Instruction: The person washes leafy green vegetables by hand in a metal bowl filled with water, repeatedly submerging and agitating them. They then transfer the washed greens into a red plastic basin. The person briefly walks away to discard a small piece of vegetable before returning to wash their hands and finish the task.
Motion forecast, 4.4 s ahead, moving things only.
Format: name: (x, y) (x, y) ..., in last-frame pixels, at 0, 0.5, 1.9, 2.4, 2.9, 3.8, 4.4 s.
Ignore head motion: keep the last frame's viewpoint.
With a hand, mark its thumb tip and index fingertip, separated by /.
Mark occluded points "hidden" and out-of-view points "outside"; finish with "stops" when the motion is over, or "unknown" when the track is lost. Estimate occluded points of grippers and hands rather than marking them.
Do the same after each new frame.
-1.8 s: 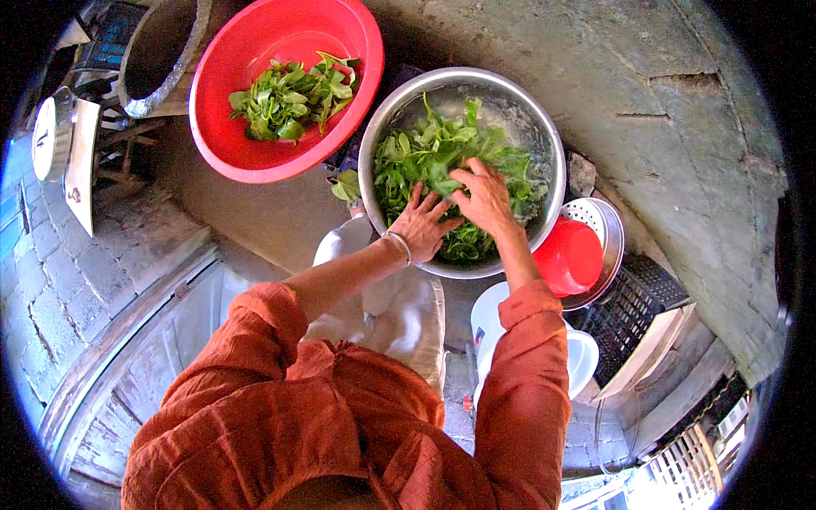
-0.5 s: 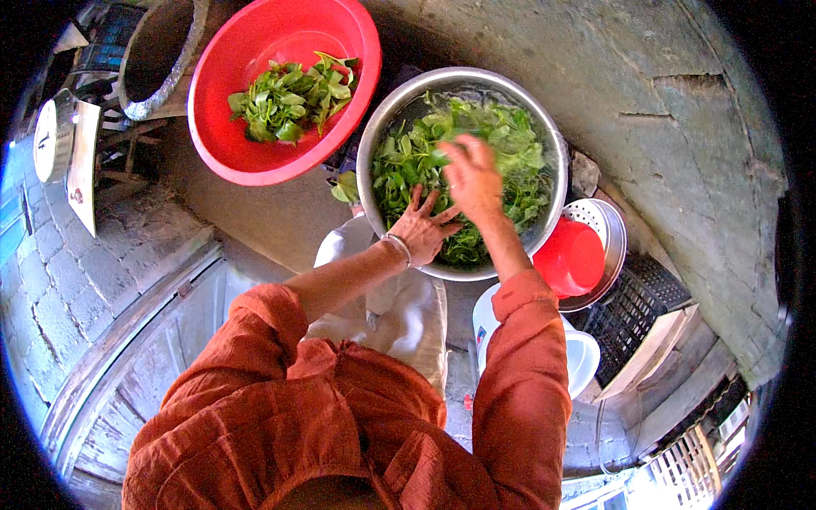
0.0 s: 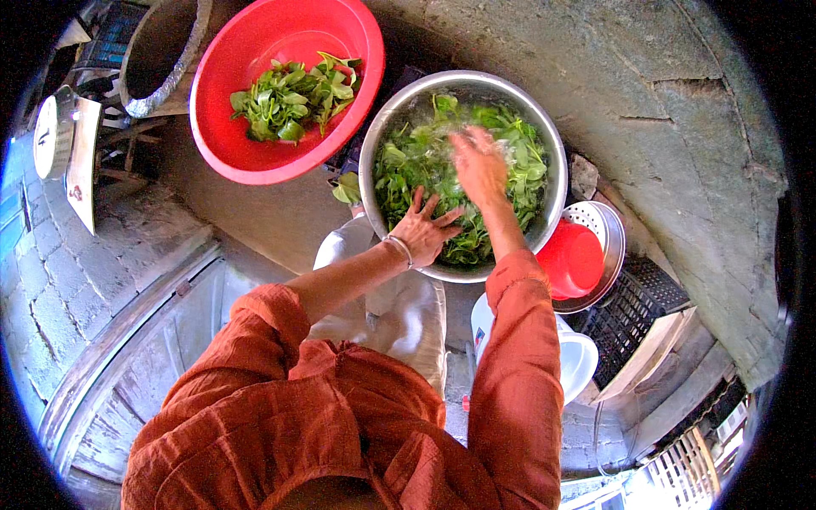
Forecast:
right hand: (456, 156)/(453, 139) (445, 161)/(452, 146) (487, 164)/(497, 148) (466, 185)/(469, 169) (495, 167)/(502, 150) (469, 149)/(488, 127) (442, 150)/(487, 107)

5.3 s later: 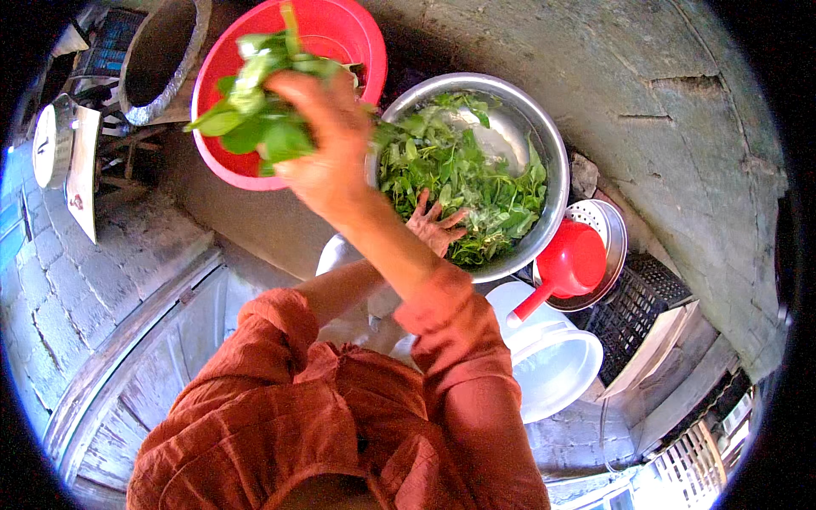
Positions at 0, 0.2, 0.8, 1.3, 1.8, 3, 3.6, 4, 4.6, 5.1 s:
leafy greens: (464, 185) (466, 184) (464, 182) (464, 180) (467, 181) (475, 174) (465, 173) (467, 168) (470, 169) (462, 174)
small bunch of leafy greens: (265, 105) (260, 112) (277, 124) stops
right hand: (270, 137)/(276, 85) (262, 151)/(265, 110) (441, 170)/(448, 152) (445, 164)/(449, 150) (452, 170)/(456, 154) (375, 126)/(381, 112) (462, 165)/(470, 154) (439, 179)/(438, 166) (444, 160)/(445, 143) (492, 146)/(512, 134)

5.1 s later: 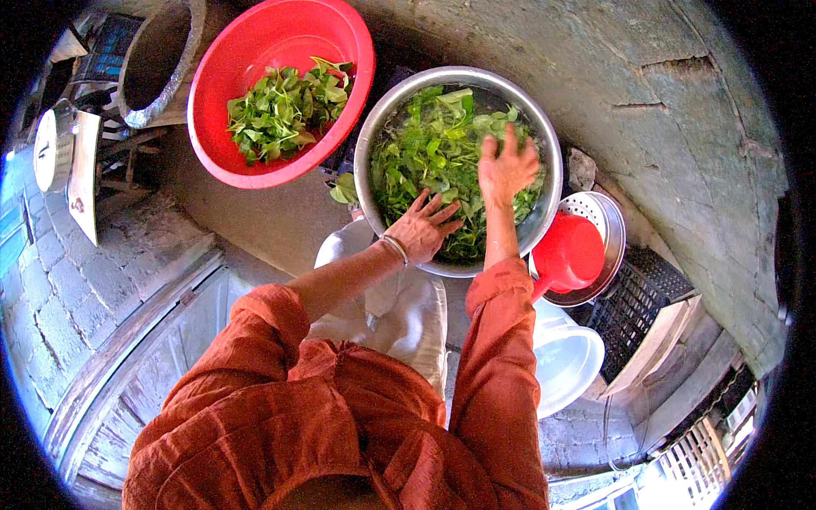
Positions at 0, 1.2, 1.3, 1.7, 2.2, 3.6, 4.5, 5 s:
leafy greens: (453, 168) (443, 160) (444, 164) (450, 164) (451, 164) (440, 178) (405, 201) (458, 190)
large bunch of leafy greens: hidden hidden hidden hidden hidden (432, 129) (423, 98) (279, 91)
right hand: (482, 139)/(502, 127) (453, 180)/(457, 165) (472, 173)/(477, 157) (481, 175)/(485, 161) (479, 169)/(486, 163) (397, 137)/(444, 97) (431, 107)/(453, 73) (322, 126)/(325, 110)

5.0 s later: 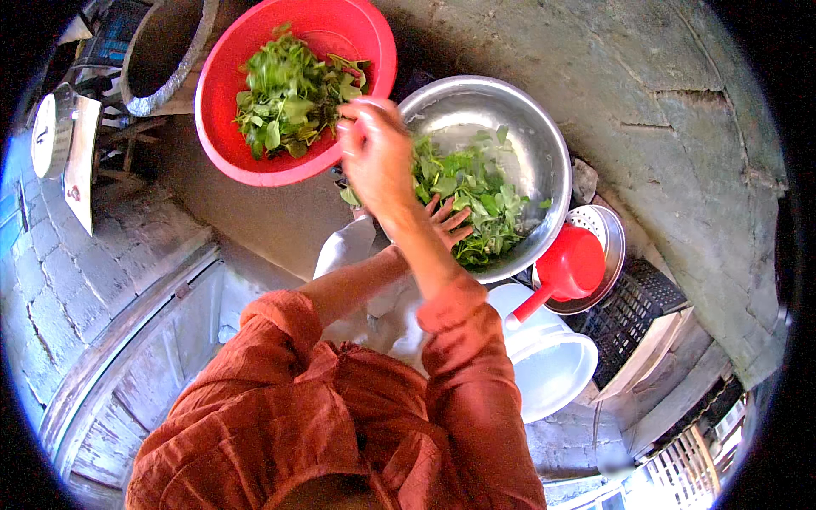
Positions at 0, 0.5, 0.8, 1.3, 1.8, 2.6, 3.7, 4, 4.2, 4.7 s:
leafy greens: (469, 198) (447, 190) (462, 194) (463, 191) (460, 186) (461, 188) (470, 188) (465, 187) (472, 189) (470, 181)
left hand: (451, 245)/(469, 231) (450, 239)/(470, 214) (454, 245)/(475, 214) (456, 244)/(469, 219) (458, 242)/(467, 221) (453, 241)/(475, 219) (453, 243)/(468, 224) (452, 242)/(472, 222) (453, 244)/(476, 227) (454, 253)/(476, 239)
right hand: (347, 127)/(351, 111) (481, 219)/(486, 201) (491, 196)/(504, 174) (462, 129)/(453, 128) (452, 143)/(443, 141) (461, 158)/(468, 135) (421, 167)/(428, 143) (457, 151)/(460, 136) (455, 170)/(447, 156) (453, 158)/(453, 145)

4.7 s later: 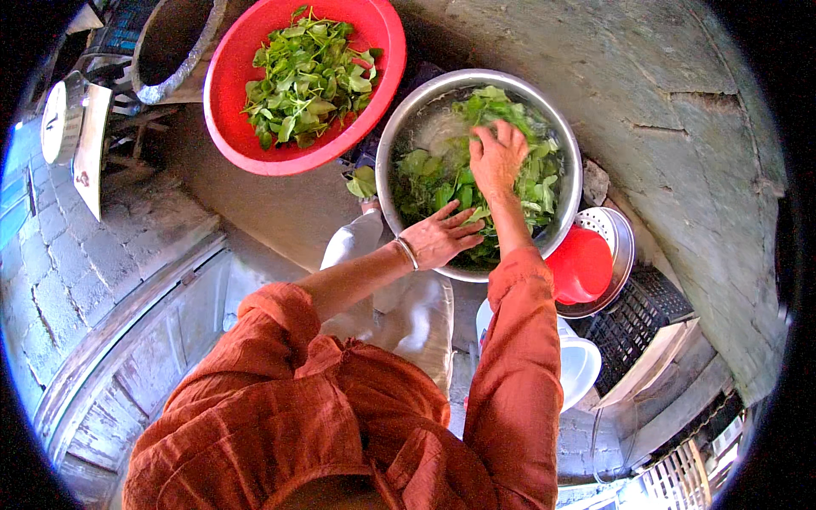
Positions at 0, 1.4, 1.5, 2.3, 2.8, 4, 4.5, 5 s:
leafy greens: (477, 176) (479, 165) (483, 164) (476, 163) (480, 161) (479, 158) (477, 148) (476, 151)
left hand: (459, 248)/(481, 235) (460, 249)/(480, 235) (461, 249)/(480, 236) (458, 248)/(478, 236) (458, 249)/(478, 237) (434, 221)/(446, 202) (432, 208)/(435, 192) (446, 208)/(457, 190)
right hand: (460, 152)/(461, 138) (465, 160)/(462, 148) (452, 171)/(446, 159) (494, 185)/(510, 160) (453, 197)/(444, 182) (482, 235)/(475, 217) (512, 209)/(507, 189) (502, 208)/(503, 190)

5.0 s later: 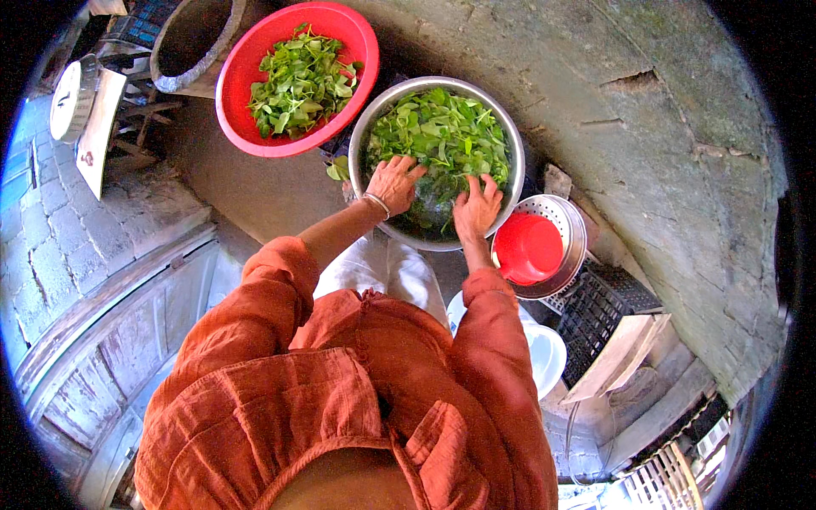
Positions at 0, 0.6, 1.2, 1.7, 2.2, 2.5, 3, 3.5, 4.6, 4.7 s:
left hand: (409, 194)/(420, 179) (399, 180)/(412, 161) (401, 201)/(406, 190) (399, 200)/(406, 192) (402, 202)/(410, 191) (408, 188)/(414, 176) (403, 206)/(410, 194) (409, 199)/(413, 184) (409, 197)/(413, 180) (408, 204)/(410, 189)
right hand: (457, 195)/(458, 179) (455, 195)/(451, 182) (457, 187)/(460, 180) (449, 196)/(445, 185) (456, 193)/(452, 182) (464, 191)/(460, 182) (440, 208)/(435, 194) (441, 201)/(439, 182) (443, 197)/(440, 182) (440, 206)/(435, 192)

